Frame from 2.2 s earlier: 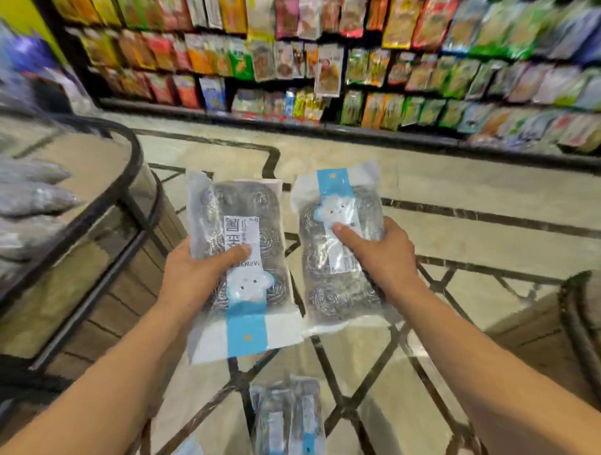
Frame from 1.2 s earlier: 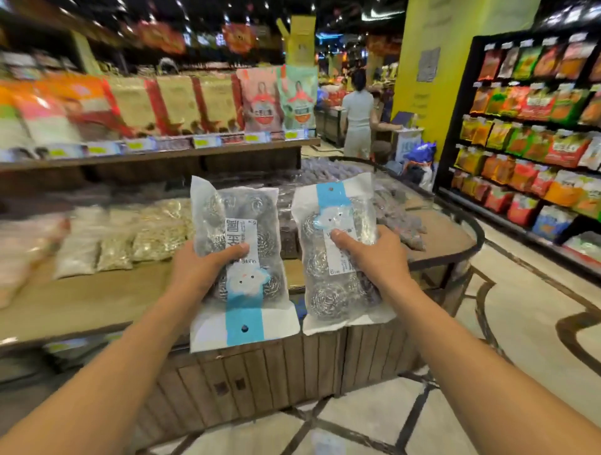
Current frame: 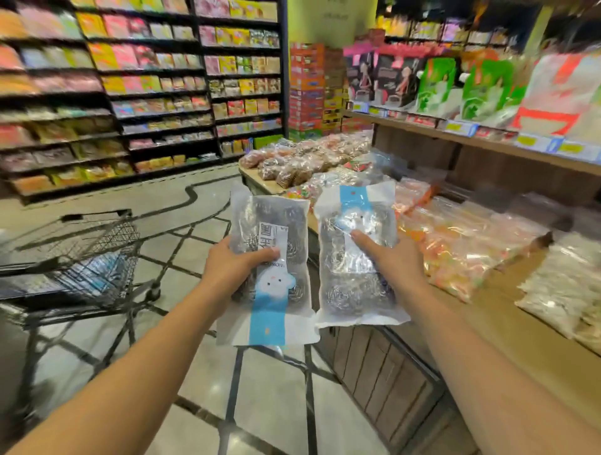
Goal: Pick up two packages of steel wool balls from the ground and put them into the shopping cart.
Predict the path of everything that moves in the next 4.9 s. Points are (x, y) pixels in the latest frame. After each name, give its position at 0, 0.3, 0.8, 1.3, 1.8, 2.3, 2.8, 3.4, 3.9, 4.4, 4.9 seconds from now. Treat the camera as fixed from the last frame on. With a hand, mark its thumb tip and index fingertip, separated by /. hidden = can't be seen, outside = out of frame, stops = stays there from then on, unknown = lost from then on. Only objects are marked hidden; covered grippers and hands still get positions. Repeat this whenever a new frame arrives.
steel wool package with blue stripe: (269, 269) (224, 233) (164, 208) (141, 198) (108, 194) (44, 219) (28, 252) (56, 273) (78, 282) (69, 282) (74, 283)
steel wool package with blue stripe: (359, 256) (292, 220) (219, 191) (184, 175) (144, 167) (77, 183) (53, 207) (70, 238) (82, 258) (87, 264) (70, 230)
left hand: (279, 255)/(267, 244) (229, 219)/(217, 214) (164, 194)/(155, 192) (140, 182)/(131, 182) (106, 180)/(96, 183) (38, 205)/(28, 209) (16, 237)/(6, 248) (44, 261)/(35, 272) (67, 271)/(58, 284) (65, 274)/(41, 289) (11, 247)/outside
right hand: (351, 229)/(368, 236) (280, 197)/(295, 203) (204, 174)/(219, 181) (173, 160)/(185, 168) (137, 161)/(147, 165) (71, 182)/(80, 183) (46, 207)/(55, 208) (62, 240)/(69, 239) (75, 259)/(83, 258) (77, 263)/(92, 258) (27, 239)/(9, 240)

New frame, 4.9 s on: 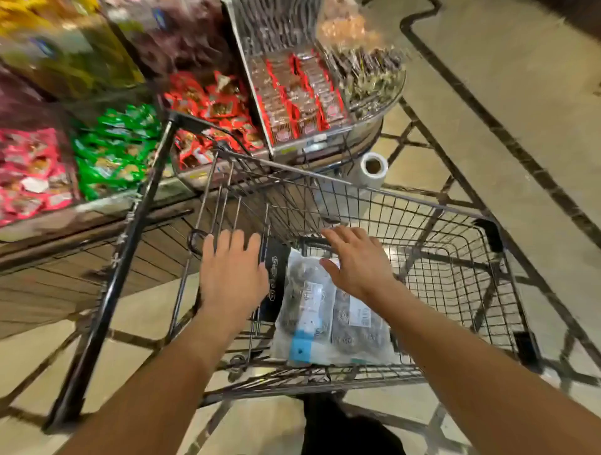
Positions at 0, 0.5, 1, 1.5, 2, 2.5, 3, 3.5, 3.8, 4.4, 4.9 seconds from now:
left hand: (263, 262)/(254, 239) outside unknown
right hand: (320, 257)/(324, 225) outside unknown

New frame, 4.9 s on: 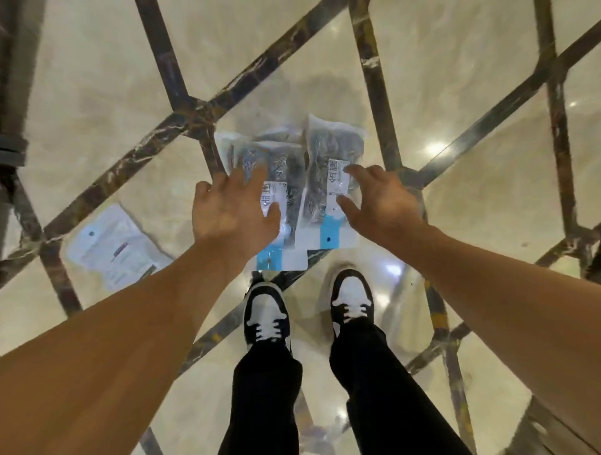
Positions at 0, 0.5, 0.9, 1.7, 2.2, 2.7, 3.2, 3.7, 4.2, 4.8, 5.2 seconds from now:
left hand: (272, 200)/(258, 164) (276, 196)/(240, 161) (281, 192)/(245, 185) unknown
right hand: (339, 195)/(348, 167) (321, 173)/(366, 165) (330, 165)/(354, 158) unknown

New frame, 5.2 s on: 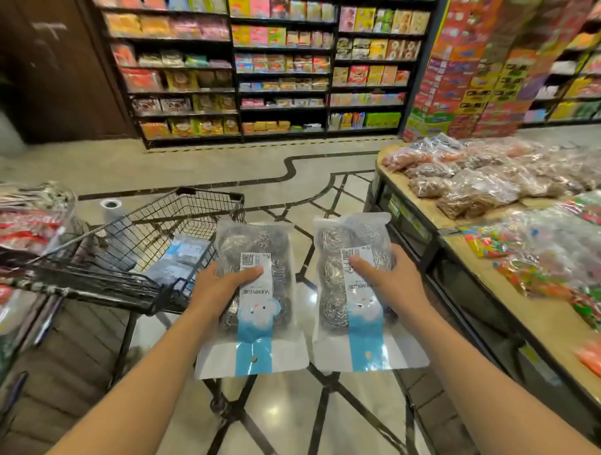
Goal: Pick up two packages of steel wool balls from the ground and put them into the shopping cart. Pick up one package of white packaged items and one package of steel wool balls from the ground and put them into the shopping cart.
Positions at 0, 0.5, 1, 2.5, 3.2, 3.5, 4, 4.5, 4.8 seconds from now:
steel wool package with blue stripe: (254, 296) (242, 221) (195, 203) (169, 260) (164, 253) (164, 248) (164, 248) hidden hidden
steel wool package with blue stripe: (361, 293) (307, 210) (242, 176) (184, 233) (183, 234) (170, 201) (170, 201) hidden hidden
left hand: (262, 272)/(250, 263) (243, 211)/(234, 208) (191, 199)/(181, 202) (168, 262)/(156, 268) (159, 259)/(135, 271) (126, 239)/(105, 244) (41, 219)/(5, 240) (113, 308)/(60, 362) outside
right hand: (350, 257)/(369, 247) (299, 194)/(310, 190) (232, 177)/(240, 173) (178, 240)/(184, 238) (177, 240)/(187, 229) (144, 223)/(138, 219) (41, 189)/(11, 195) (22, 284)/outside outside

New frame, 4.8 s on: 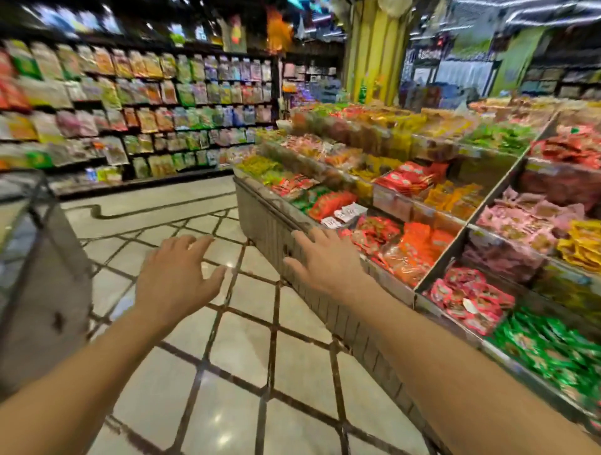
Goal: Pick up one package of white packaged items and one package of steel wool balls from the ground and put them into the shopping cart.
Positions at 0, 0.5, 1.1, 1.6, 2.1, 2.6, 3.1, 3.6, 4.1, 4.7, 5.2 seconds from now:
left hand: (230, 263)/(213, 231) (130, 243)/(118, 222) (120, 197)/(107, 191) (89, 189)/(79, 188) (81, 186)/(73, 185) (104, 178)/(97, 176) (97, 181)/(89, 182) (99, 195)/(93, 197) (118, 232)/(113, 236) (140, 283)/(134, 287) (138, 300)/(123, 309)
right hand: (284, 255)/(294, 229) (197, 228)/(209, 209) (171, 188)/(178, 178) (129, 183)/(134, 175) (116, 175)/(123, 169) (128, 169)/(132, 165) (121, 172)/(124, 170) (117, 185)/(120, 183) (134, 227)/(135, 226) (158, 271)/(161, 269) (159, 277)/(168, 273)

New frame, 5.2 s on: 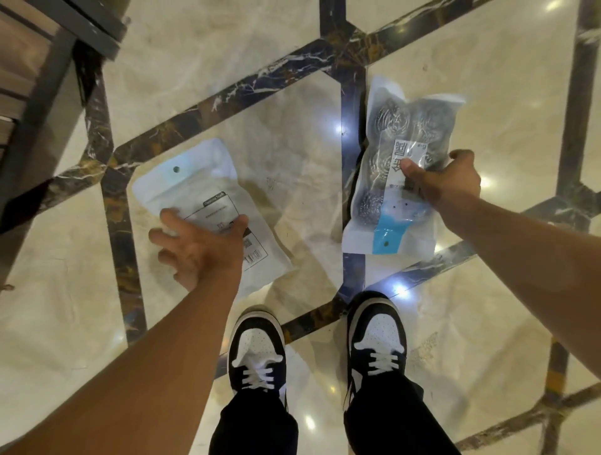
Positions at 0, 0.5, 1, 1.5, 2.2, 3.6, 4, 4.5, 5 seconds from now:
steel wool package with blue stripe: (402, 171) (383, 184) (408, 184) hidden hidden hidden hidden hidden hidden
white package with printed label: (212, 218) (227, 222) (228, 211) hidden hidden hidden hidden hidden hidden
left hand: (245, 217)/(178, 213) (264, 213)/(212, 217) (242, 175)/(209, 174) unknown
right hand: (403, 158)/(444, 159) (381, 163)/(415, 167) (402, 120)/(440, 144) unknown

